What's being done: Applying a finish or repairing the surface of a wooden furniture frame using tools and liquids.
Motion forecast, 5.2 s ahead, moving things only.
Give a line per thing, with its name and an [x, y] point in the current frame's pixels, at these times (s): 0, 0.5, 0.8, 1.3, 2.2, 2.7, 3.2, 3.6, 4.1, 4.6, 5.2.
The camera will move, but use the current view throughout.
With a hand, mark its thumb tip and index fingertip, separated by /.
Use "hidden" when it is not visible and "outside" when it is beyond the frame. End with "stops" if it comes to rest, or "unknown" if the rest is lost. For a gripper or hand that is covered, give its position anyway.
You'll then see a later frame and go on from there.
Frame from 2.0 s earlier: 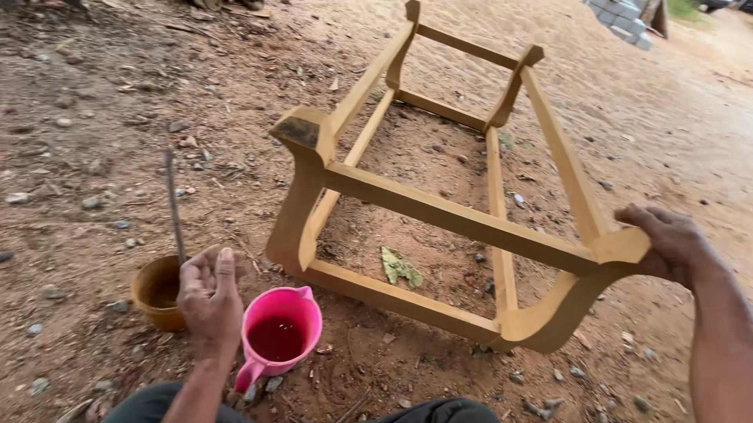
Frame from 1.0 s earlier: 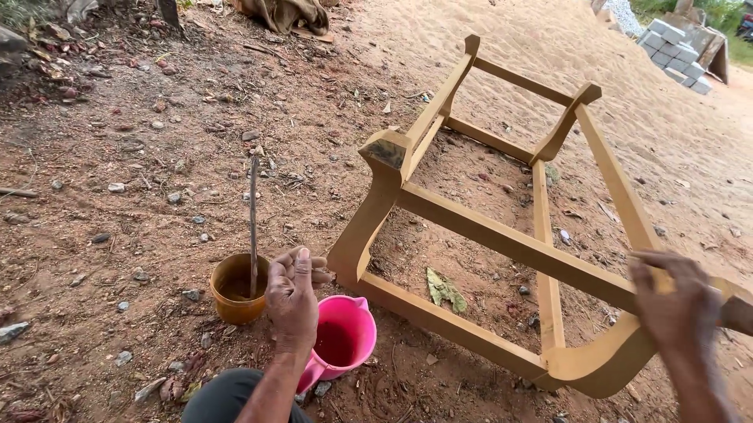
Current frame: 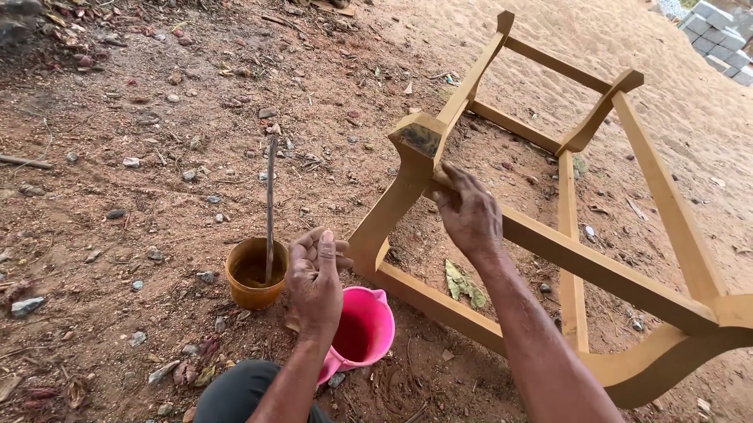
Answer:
pink plastic jug: [359, 329] [359, 329] [359, 329] [359, 329] [359, 329] [359, 329] [319, 296] [281, 285] [254, 266] stops
yellow-brown mug: [256, 273] [256, 273] [256, 273] [256, 273] [268, 281] [275, 258] [213, 254] [209, 250] [310, 274] [392, 334] [395, 359]
wooden stirring stick: [271, 211] [271, 211] [271, 211] [271, 211] [271, 211] [284, 162] [216, 170] [214, 165] [352, 178] [456, 268] [436, 325]
left hand: [327, 239]/[328, 234] [327, 238]/[327, 233] [310, 238]/[316, 234] [161, 253]/[173, 248] [232, 282]/[231, 284] [231, 258]/[231, 259] [173, 267]/[177, 270] [174, 267]/[175, 272] [268, 269]/[268, 271] [363, 312]/[357, 310] [377, 336]/[375, 332]
right hand: [436, 192]/[446, 166] [429, 198]/[437, 177] [448, 206]/[451, 204] [396, 364]/[397, 351] [416, 407]/[414, 399] [402, 348]/[402, 343] [345, 305]/[340, 302] [290, 279]/[287, 281] [360, 321]/[358, 313] [471, 392]/[469, 379] [420, 360]/[430, 342]

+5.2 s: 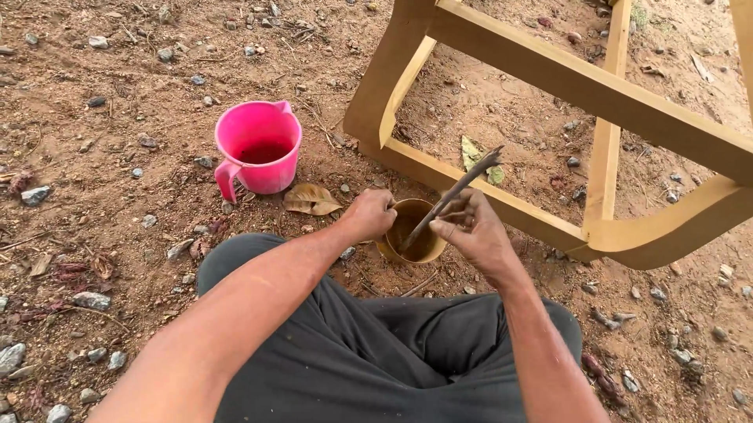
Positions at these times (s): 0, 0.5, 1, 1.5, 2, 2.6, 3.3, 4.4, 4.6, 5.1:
wooden stirring stick: [453, 194] [492, 207] [466, 202] [473, 205] [442, 193] [464, 220] [482, 215] [463, 221] [485, 231] [489, 223]
left hand: [391, 211]/[389, 209] [399, 214]/[386, 208] [389, 206]/[380, 214] [390, 207]/[383, 219] [384, 210]/[385, 220] [383, 211]/[385, 220] [388, 216]/[381, 225] [388, 217]/[384, 219] [388, 217]/[382, 222] [390, 216]/[387, 217]
right hand: [435, 222]/[446, 207] [445, 222]/[444, 222] [434, 208]/[431, 203] [423, 222]/[422, 219] [410, 201]/[409, 197] [417, 236]/[415, 234] [442, 238]/[439, 237] [429, 231]/[427, 230] [443, 234]/[438, 229] [447, 238]/[446, 240]

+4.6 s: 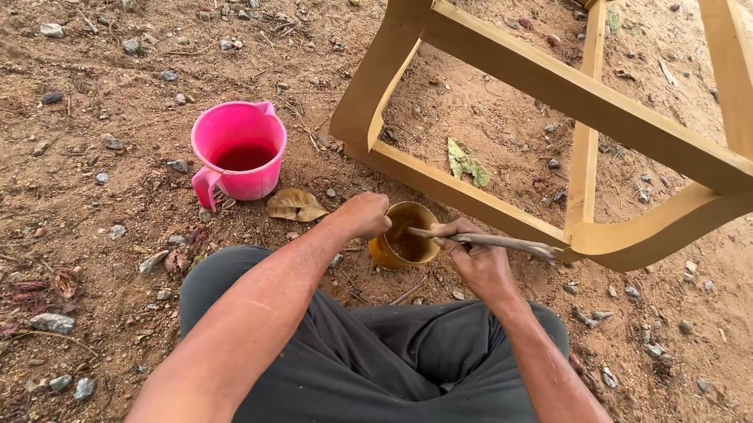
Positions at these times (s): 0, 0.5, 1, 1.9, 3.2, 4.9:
yellow-brown mug: [405, 235] [406, 236] [406, 237] [405, 237] [410, 234] [543, 281]
wooden stirring stick: [480, 240] [483, 230] [482, 226] [480, 217] [450, 170] [568, 201]
left hand: [379, 224]/[373, 228] [381, 222]/[377, 223] [380, 223]/[378, 221] [383, 221]/[379, 217] [390, 218]/[386, 216] [533, 267]/[513, 249]
right hand: [438, 243]/[433, 238] [442, 247]/[441, 248] [439, 238]/[436, 237] [441, 234]/[440, 236] [596, 320]/[601, 318] [576, 377]/[588, 335]

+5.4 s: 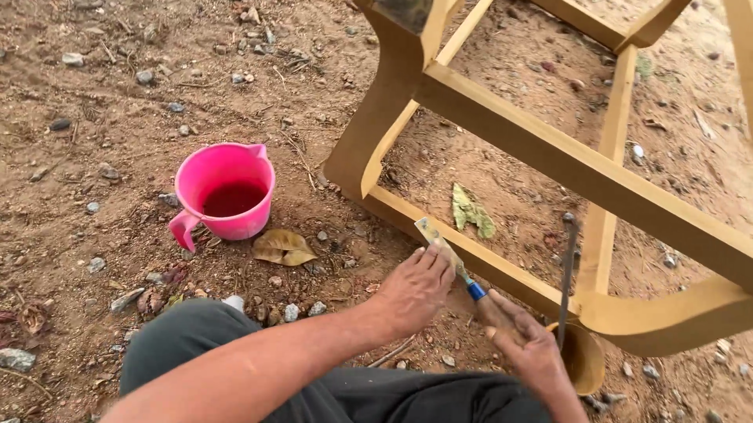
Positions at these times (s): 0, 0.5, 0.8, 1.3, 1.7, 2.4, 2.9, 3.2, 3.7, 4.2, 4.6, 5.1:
scraper knife with blue collar: [467, 280] [473, 256] [475, 252] [462, 241] [458, 229] [462, 224] [461, 221] [451, 218] [451, 215] [454, 216] [447, 213] [439, 209]
left hand: [434, 290]/[448, 254] [432, 271]/[434, 231] [424, 260]/[437, 229] [413, 248]/[435, 219] [423, 244]/[422, 211] [439, 250]/[428, 211] [439, 251]/[427, 211] [435, 245]/[420, 202] [435, 247]/[415, 206] [433, 250]/[415, 206] [431, 244]/[407, 200] [428, 238]/[400, 197]
right hand: [490, 333]/[496, 295] [501, 289]/[503, 273] [503, 281]/[504, 270] [489, 276]/[490, 249] [486, 247]/[494, 234] [496, 239]/[499, 226] [496, 229]/[498, 222] [480, 226]/[487, 224] [482, 219]/[487, 216] [487, 221]/[491, 216] [480, 223]/[482, 218] [466, 217]/[472, 214]

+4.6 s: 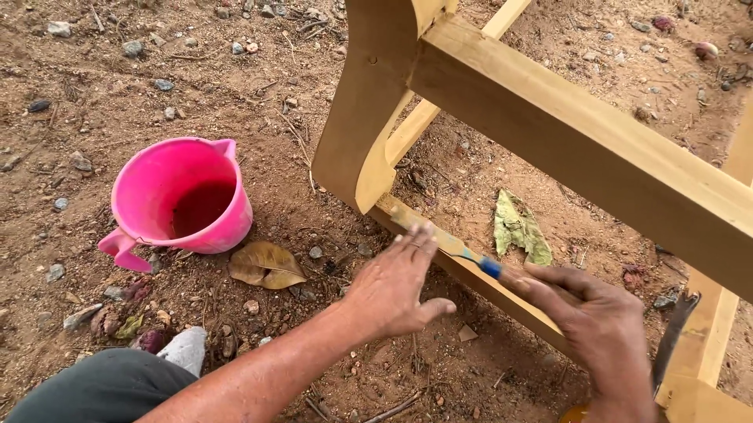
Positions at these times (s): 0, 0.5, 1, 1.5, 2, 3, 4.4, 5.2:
scraper knife with blue collar: [480, 262] [467, 256] [476, 257] [477, 260] [471, 259] [465, 251] [486, 254] [496, 268]
left hand: [449, 306]/[426, 233] [445, 299]/[415, 228] [449, 309]/[424, 233] [452, 313]/[424, 237] [454, 309]/[419, 232] [453, 296]/[420, 218] [458, 316]/[430, 233] [463, 330]/[440, 248]
right hand: [529, 287]/[534, 275] [506, 279]/[519, 268] [520, 274]/[526, 263] [522, 282]/[530, 270] [511, 282]/[526, 271] [500, 273]/[519, 267] [525, 273]/[540, 268] [537, 281]/[548, 272]

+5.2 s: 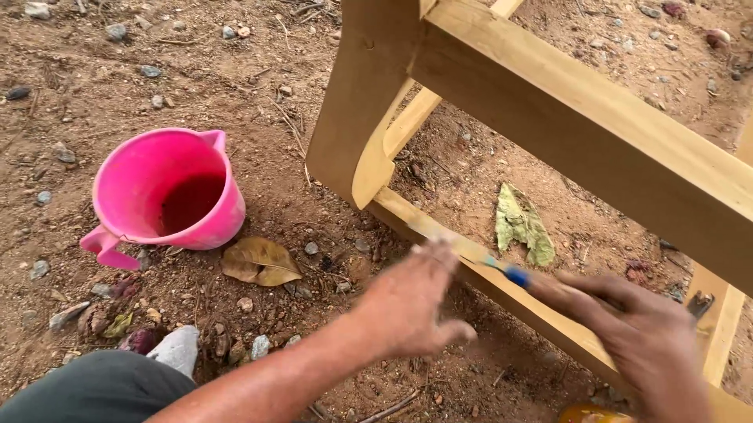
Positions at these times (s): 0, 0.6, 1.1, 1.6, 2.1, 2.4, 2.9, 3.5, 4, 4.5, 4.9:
scraper knife with blue collar: [505, 269] [522, 278] [484, 260] [466, 251] [463, 245] [470, 241] [505, 200] [506, 189] [479, 230] [319, 289] [315, 280]
left hand: [470, 334]/[447, 247] [473, 344]/[456, 253] [454, 320]/[427, 239] [453, 303]/[412, 222] [444, 301]/[409, 218] [446, 303]/[421, 219] [426, 270]/[402, 199] [426, 263]/[383, 198] [477, 354]/[431, 289] [297, 352]/[287, 319] [304, 330]/[288, 301]
right hand: [549, 284]/[559, 274] [574, 300]/[576, 296] [530, 276]/[533, 269] [510, 274]/[521, 266] [505, 273]/[514, 268] [509, 277]/[516, 263] [534, 245]/[546, 233] [538, 236]/[531, 229] [447, 283]/[459, 248] [335, 277]/[338, 270] [342, 243]/[337, 245]

